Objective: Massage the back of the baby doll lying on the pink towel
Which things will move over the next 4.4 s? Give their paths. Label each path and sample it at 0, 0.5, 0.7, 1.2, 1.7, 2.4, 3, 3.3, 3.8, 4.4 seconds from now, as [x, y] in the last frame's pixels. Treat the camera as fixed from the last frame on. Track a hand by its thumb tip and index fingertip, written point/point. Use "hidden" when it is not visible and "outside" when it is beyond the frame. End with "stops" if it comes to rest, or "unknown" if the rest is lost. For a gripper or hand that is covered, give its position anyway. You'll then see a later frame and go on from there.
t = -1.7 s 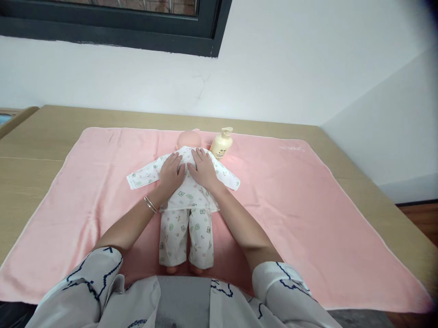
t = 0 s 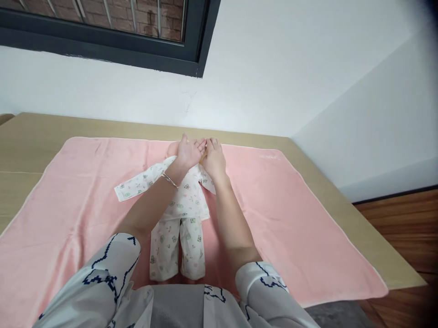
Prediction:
left hand: [186, 135]/[199, 137] [174, 153]/[188, 153] [166, 153]/[182, 153] [153, 163]/[175, 148] [204, 210]/[186, 170] [179, 188]/[174, 158] [162, 155]/[170, 152] [166, 162]/[171, 159] [165, 165]/[169, 159] [170, 168]/[172, 164]
right hand: [207, 151]/[207, 140] [206, 157]/[204, 144] [198, 155]/[197, 146] [145, 219]/[159, 176] [172, 213]/[167, 177] [182, 201]/[175, 170] [184, 171]/[179, 161] [175, 178]/[166, 170] [175, 177]/[172, 167] [180, 170]/[184, 161]

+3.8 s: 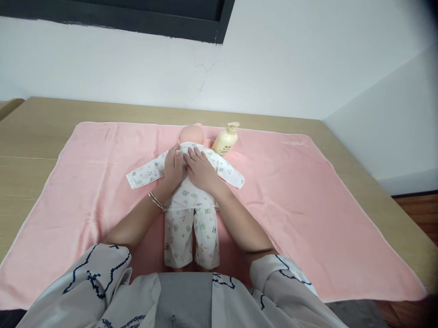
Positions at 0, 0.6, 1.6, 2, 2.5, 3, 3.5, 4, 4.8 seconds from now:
left hand: [177, 152]/[181, 145] [182, 155]/[185, 150] [187, 159]/[188, 155] [186, 159]/[189, 153] [187, 159]/[188, 152] [186, 160]/[189, 152] [186, 159]/[185, 151] [188, 159]/[186, 148] [188, 163]/[190, 151]
right hand: [188, 165]/[184, 153] [193, 157]/[197, 147] [195, 162]/[197, 153] [195, 159]/[197, 150] stops

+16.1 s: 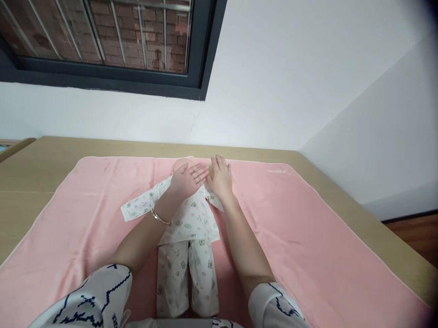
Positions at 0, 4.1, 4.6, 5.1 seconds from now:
left hand: [190, 164]/[203, 164] [187, 201]/[200, 204] [156, 190]/[186, 179] unknown

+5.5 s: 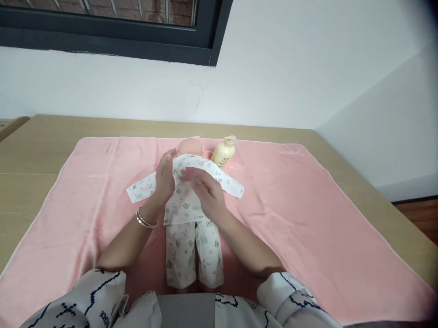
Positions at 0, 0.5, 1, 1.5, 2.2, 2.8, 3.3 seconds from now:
left hand: [167, 156]/[175, 150] [179, 166]/[184, 160] [177, 165]/[184, 160] [186, 173]/[186, 165] [180, 172]/[184, 161] [189, 174]/[189, 165] [188, 174]/[188, 167]
right hand: [192, 183]/[184, 169] [189, 172]/[195, 160] [193, 171]/[195, 160] [197, 168]/[196, 163] [195, 175]/[197, 164] stops

